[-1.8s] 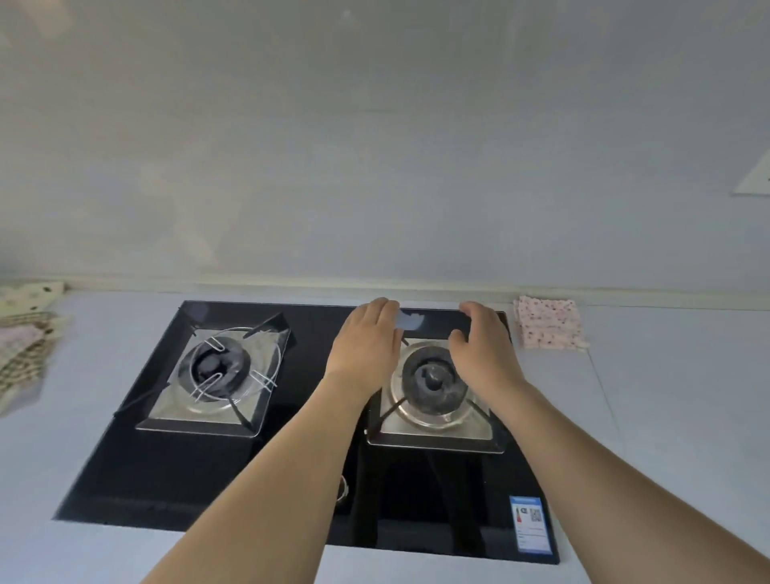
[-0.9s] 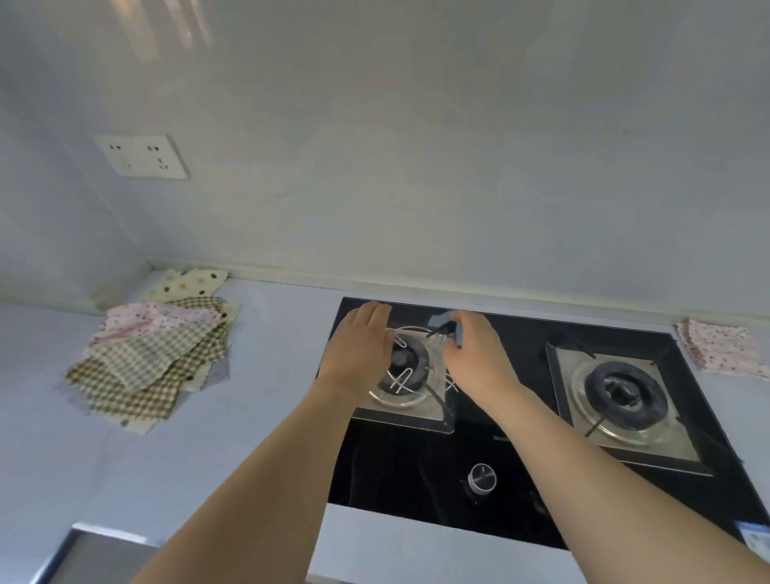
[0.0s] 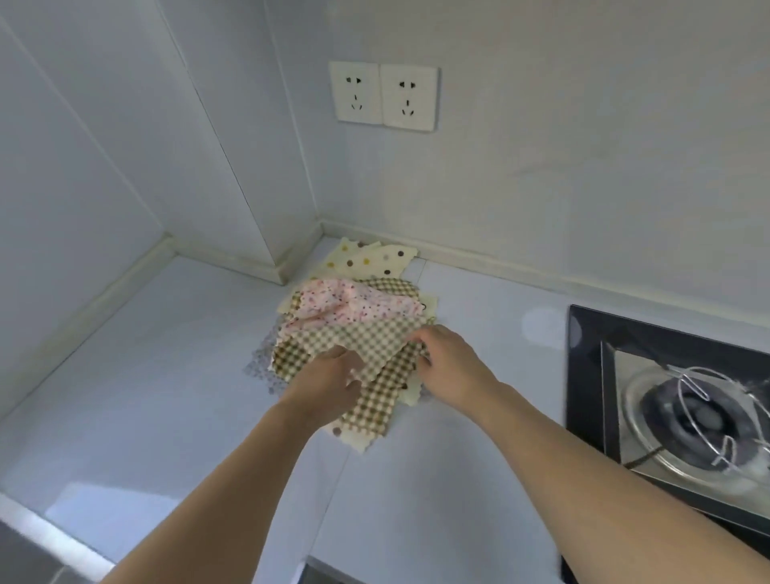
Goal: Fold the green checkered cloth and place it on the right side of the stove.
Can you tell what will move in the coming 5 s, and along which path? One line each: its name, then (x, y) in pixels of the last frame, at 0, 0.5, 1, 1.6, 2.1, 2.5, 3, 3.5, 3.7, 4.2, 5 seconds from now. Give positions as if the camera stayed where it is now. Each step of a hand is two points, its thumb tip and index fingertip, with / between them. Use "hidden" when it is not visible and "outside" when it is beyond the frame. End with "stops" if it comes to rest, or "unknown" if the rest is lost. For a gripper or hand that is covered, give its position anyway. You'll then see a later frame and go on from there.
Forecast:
green checkered cloth: (371, 343) (379, 315) (400, 341) (444, 410) (452, 388) (455, 431) (456, 405) (468, 405) (475, 399) (487, 401) (486, 403)
left hand: (357, 377)/(363, 361) (346, 339)/(349, 347) (298, 458)/(327, 452) (326, 520)/(350, 536) outside outside (397, 461)/(396, 444) (402, 463)/(398, 466) (400, 469)/(397, 472) (408, 462)/(398, 468) (413, 456)/(421, 460)
right hand: (422, 353)/(409, 333) (394, 336)/(388, 331) (419, 498)/(440, 498) (570, 578)/(561, 575) outside outside (519, 498)/(515, 493) (532, 498)/(522, 497) (537, 496)/(526, 500) (550, 507)/(542, 507) (553, 500)/(551, 488)

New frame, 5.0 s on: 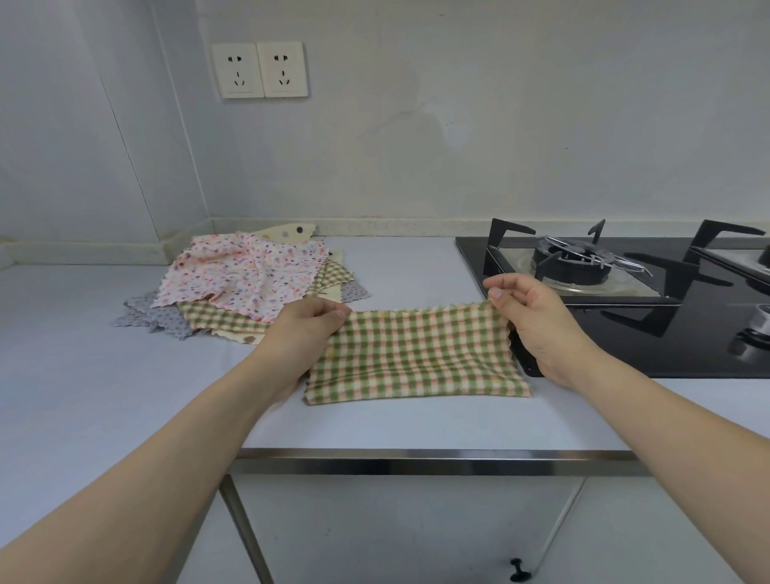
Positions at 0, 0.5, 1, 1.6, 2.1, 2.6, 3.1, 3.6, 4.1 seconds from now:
green checkered cloth: (416, 354) (417, 355) (397, 360) (392, 353) (390, 350) (375, 358) (384, 363) (416, 354) (370, 364)
left hand: (344, 311)/(355, 316) (336, 315)/(351, 313) (350, 305)/(347, 284) (377, 358)/(361, 322) (391, 373)/(355, 324) (349, 391)/(323, 344) (411, 308)/(421, 294) (424, 295)/(437, 293) (330, 312)/(353, 320)
right hand: (488, 295)/(481, 285) (484, 300)/(480, 291) (433, 293)/(424, 299) (429, 328)/(439, 305) (431, 318)/(439, 296) (437, 327)/(463, 325) (442, 330)/(469, 324) (492, 319)/(499, 275) (403, 362)/(396, 353)

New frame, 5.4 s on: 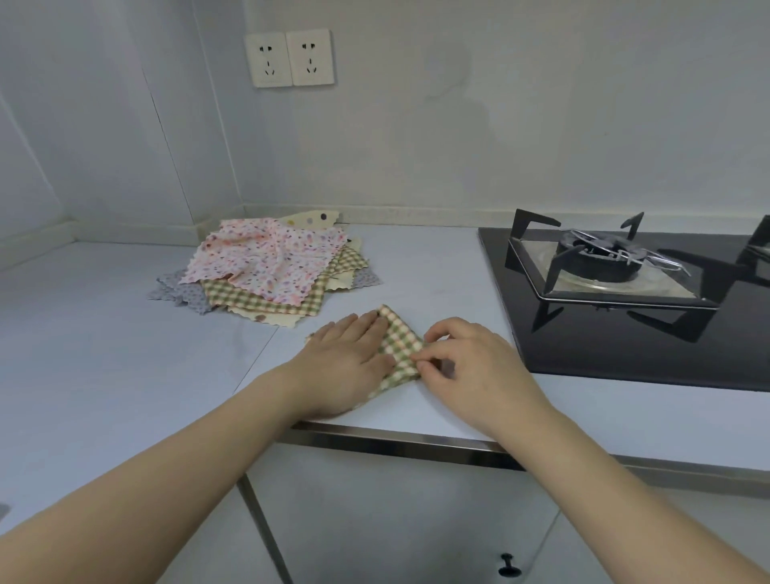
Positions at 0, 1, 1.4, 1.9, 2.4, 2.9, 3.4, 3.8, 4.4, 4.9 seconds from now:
green checkered cloth: (387, 353) (380, 354) (361, 304) (569, 141) outside outside outside outside outside outside
left hand: (393, 354)/(384, 317) (348, 334)/(344, 324) (330, 283)/(331, 288) (504, 75)/(512, 100) outside outside outside outside outside outside
right hand: (419, 357)/(411, 358) (414, 337)/(427, 324) (378, 266)/(380, 285) (608, 93)/(603, 131) outside outside outside outside outside outside

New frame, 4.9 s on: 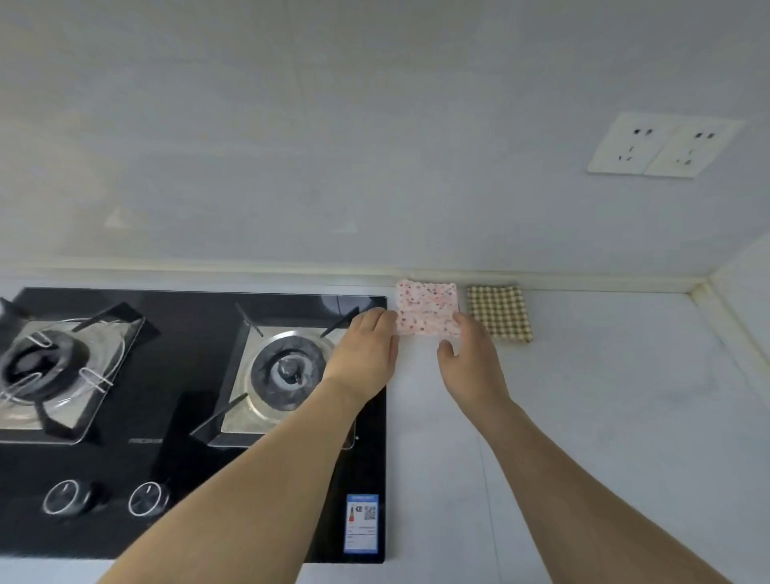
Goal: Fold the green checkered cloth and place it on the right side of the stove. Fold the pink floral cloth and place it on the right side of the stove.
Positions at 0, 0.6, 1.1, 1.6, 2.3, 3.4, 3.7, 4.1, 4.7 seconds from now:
left hand: (392, 333)/(393, 317) (122, 328)/(136, 304) outside outside outside outside outside outside outside
right hand: (446, 339)/(456, 311) (167, 340)/(186, 305) outside outside outside outside outside outside outside

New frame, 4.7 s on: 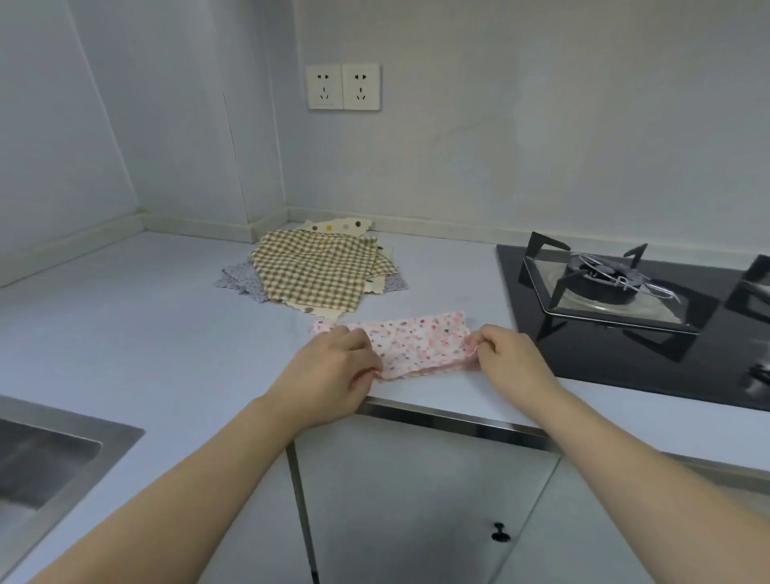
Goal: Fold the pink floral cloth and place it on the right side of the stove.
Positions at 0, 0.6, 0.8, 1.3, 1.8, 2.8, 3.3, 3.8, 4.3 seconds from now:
pink floral cloth: (407, 344) (414, 337) (414, 341) (418, 346) (428, 349) (445, 326) (427, 327) (406, 344) (402, 345)
left hand: (371, 368)/(381, 368) (358, 320)/(364, 321) (376, 336)/(375, 315) (372, 302)/(369, 299) (372, 314)/(370, 320) (355, 297)/(348, 309) (345, 318)/(340, 313) (335, 337)/(324, 343) (391, 368)/(382, 331)
right hand: (486, 345)/(468, 354) (452, 359)/(450, 346) (461, 343)/(464, 344) (509, 295)/(500, 309) (514, 293)/(512, 308) (561, 274)/(552, 271) (526, 273)/(519, 271) (474, 300)/(470, 276) (410, 332)/(417, 307)

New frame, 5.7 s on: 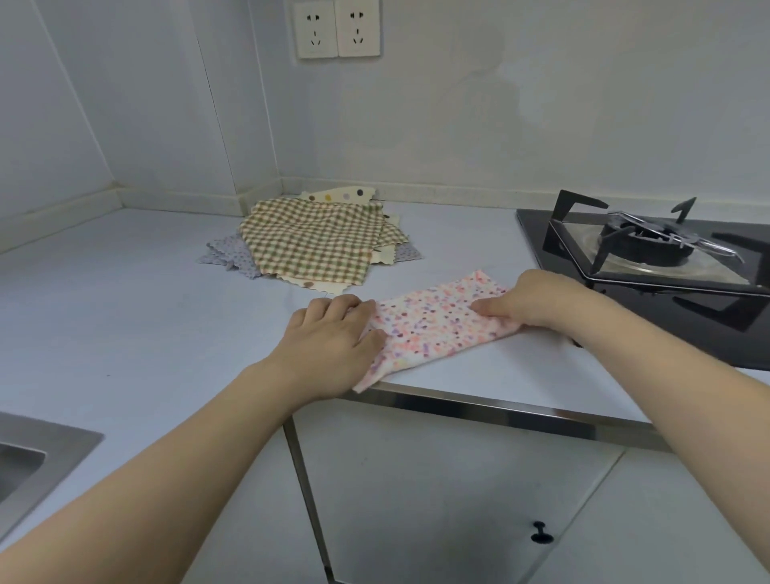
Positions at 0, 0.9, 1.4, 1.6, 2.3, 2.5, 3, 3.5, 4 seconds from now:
pink floral cloth: (427, 323) (464, 307) (416, 322) (422, 328) (435, 323) (432, 314) (438, 295) (447, 290) (456, 292)
left hand: (379, 327)/(373, 301) (479, 247)/(480, 245) (405, 267)/(407, 291) (390, 299)/(402, 286) (424, 320)/(395, 304) (412, 307)/(401, 284) (407, 274)/(405, 265) (415, 232)/(411, 273) (417, 252)/(416, 271)
right hand: (470, 302)/(517, 312) (535, 251)/(537, 244) (428, 352)/(420, 342) (448, 317)/(439, 330) (471, 308)/(480, 315) (475, 312)/(472, 287) (472, 257)/(469, 272) (484, 248)/(479, 262) (489, 247)/(479, 263)

